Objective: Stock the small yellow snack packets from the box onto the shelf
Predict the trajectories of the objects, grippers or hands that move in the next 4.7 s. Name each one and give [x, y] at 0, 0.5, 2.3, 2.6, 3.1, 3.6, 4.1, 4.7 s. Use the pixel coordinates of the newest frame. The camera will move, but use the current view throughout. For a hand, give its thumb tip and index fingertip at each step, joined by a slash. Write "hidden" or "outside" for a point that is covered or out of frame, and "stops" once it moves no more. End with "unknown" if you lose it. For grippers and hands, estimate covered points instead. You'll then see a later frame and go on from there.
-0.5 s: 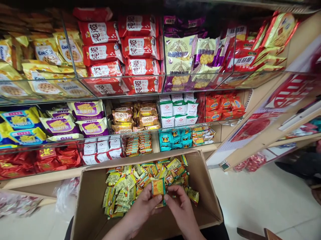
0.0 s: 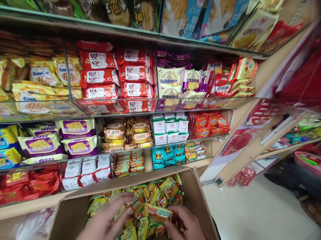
small yellow snack packet: [159, 213] [168, 171] hidden hidden hidden hidden hidden hidden
small yellow snack packet: hidden hidden hidden hidden hidden [164, 217] [156, 223] [149, 225]
left hand: [129, 212]/[136, 199] [100, 177]/[99, 179] [92, 179]/[94, 183] [94, 180]/[93, 185] [108, 236]/[118, 225] [150, 216]/[151, 214] [145, 213]/[147, 229] [142, 216]/[143, 198]
right hand: [167, 222]/[167, 213] [174, 178]/[177, 172] unknown

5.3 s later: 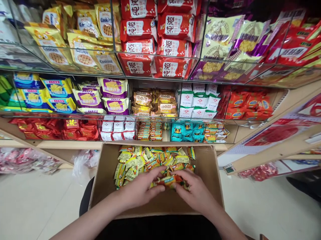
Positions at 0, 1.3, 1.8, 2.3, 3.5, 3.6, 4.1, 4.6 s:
small yellow snack packet: hidden hidden hidden hidden [167, 169] [167, 169] [160, 176] [170, 135]
left hand: [161, 187]/[167, 168] [123, 137]/[122, 142] [123, 137]/[122, 142] [123, 137]/[121, 142] [161, 159]/[163, 164] [160, 158]/[162, 166] [154, 162]/[153, 174] [121, 130]/[120, 135]

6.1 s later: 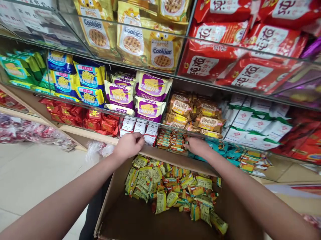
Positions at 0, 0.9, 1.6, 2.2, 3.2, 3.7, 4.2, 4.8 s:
small yellow snack packet: hidden hidden [197, 210] [207, 166] hidden hidden hidden hidden
left hand: [142, 139]/[142, 142] [143, 139]/[141, 142] [190, 194]/[190, 200] [155, 147]/[151, 149] [147, 142]/[144, 146] stops
right hand: [187, 149]/[187, 146] [189, 166]/[194, 168] [208, 208]/[201, 198] [213, 178]/[210, 171] unknown

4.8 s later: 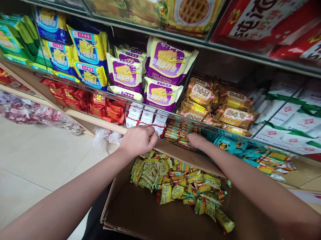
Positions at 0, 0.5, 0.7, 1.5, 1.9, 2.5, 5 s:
left hand: [155, 133]/[151, 137] [154, 134]/[150, 138] [153, 134]/[149, 138] [154, 132]/[149, 137] [155, 134]/[146, 137] [178, 196]/[179, 175] [149, 130]/[146, 137]
right hand: [189, 145]/[188, 142] [183, 145]/[184, 138] [183, 141]/[182, 136] [183, 143]/[181, 134] [207, 188]/[200, 186] [201, 197]/[202, 198] unknown

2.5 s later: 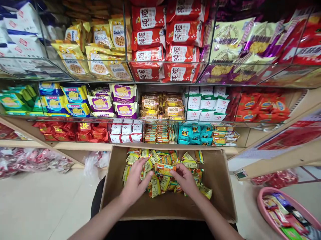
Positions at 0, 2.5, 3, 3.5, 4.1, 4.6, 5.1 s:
left hand: [149, 171]/[149, 159] [127, 138]/[126, 144] [127, 138]/[126, 144] [136, 156]/[138, 149] [161, 171]/[161, 170] [159, 167]/[156, 176] [162, 168]/[159, 174]

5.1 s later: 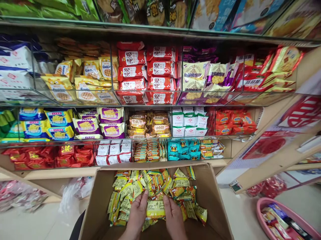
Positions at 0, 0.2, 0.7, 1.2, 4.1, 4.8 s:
small yellow snack packet: [155, 209] [155, 211] [155, 208] [158, 199] hidden hidden
left hand: [151, 192]/[149, 199] [151, 192]/[147, 201] [150, 189]/[144, 199] [156, 186]/[164, 186] [116, 162]/[117, 166] [115, 163]/[118, 159]
right hand: [165, 198]/[159, 206] [165, 199]/[160, 208] [167, 196]/[160, 202] [167, 207]/[162, 201] unknown

